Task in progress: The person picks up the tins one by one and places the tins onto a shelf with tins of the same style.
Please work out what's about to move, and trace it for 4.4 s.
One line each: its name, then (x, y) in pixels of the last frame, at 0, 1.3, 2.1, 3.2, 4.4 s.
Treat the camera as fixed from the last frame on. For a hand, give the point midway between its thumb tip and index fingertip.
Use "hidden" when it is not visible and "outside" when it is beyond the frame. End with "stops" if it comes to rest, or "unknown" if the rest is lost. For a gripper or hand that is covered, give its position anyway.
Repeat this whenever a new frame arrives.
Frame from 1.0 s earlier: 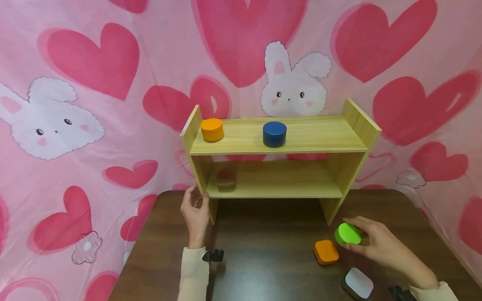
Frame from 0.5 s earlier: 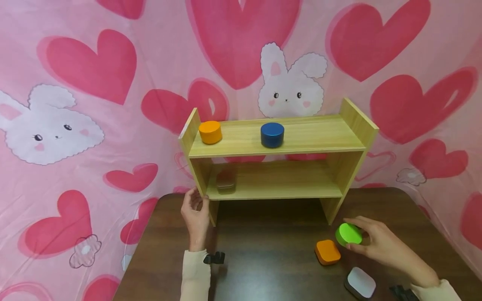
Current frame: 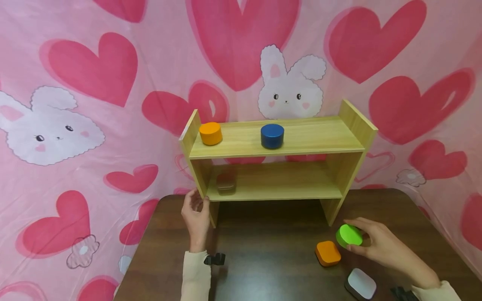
green round tin: (349, 237) (346, 233) (349, 232) (348, 228) (341, 222)
right hand: (348, 239) (345, 236) (348, 236) (346, 232) (339, 225)

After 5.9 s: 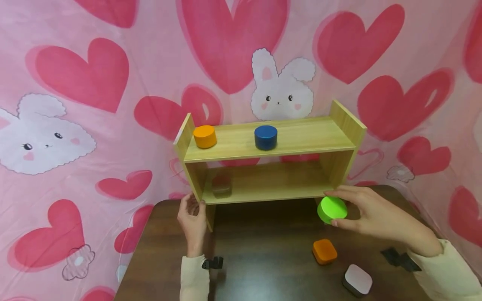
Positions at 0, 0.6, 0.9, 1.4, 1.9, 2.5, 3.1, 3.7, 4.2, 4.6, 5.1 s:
green round tin: (332, 210) (331, 205) (330, 202) (330, 198) (332, 192) (332, 187) (329, 182) (329, 170) (330, 162) (331, 156) (331, 148)
right hand: (329, 214) (328, 209) (327, 206) (327, 201) (329, 196) (329, 190) (326, 185) (326, 174) (326, 166) (327, 160) (327, 151)

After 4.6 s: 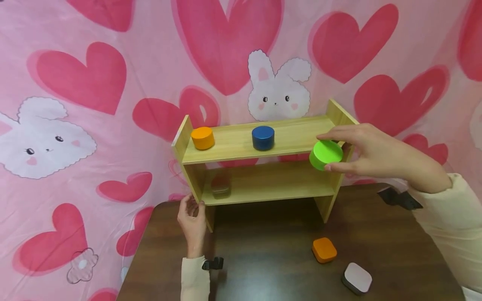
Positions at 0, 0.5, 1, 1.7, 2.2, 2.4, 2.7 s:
green round tin: (326, 155) (326, 147) (324, 139) (322, 131) (322, 128) stops
right hand: (322, 158) (322, 150) (320, 140) (317, 132) (317, 129) stops

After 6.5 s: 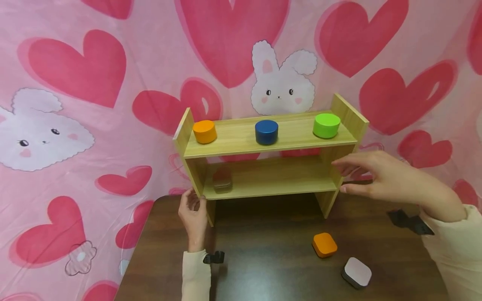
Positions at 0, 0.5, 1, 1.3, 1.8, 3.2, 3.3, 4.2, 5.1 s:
right hand: (339, 182) (333, 201) (330, 209) (330, 214) (327, 219) (322, 230) (320, 232) (322, 236) (321, 241)

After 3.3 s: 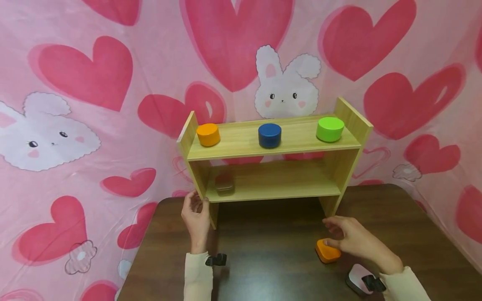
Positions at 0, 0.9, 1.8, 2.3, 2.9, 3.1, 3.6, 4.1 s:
right hand: (323, 237) (326, 241) (325, 246) (324, 249) (325, 253) stops

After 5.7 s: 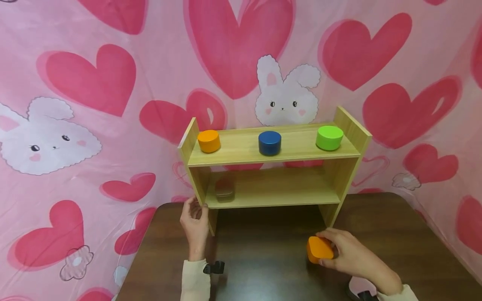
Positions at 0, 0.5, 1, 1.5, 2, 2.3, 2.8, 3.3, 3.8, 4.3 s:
orange square tin: (319, 250) (319, 248) (308, 244) (300, 234) (297, 225) (293, 218) (291, 212) (286, 203) (283, 195) (277, 190)
right hand: (317, 254) (315, 251) (306, 247) (298, 237) (295, 229) (291, 223) (290, 215) (284, 206) (281, 199) (275, 193)

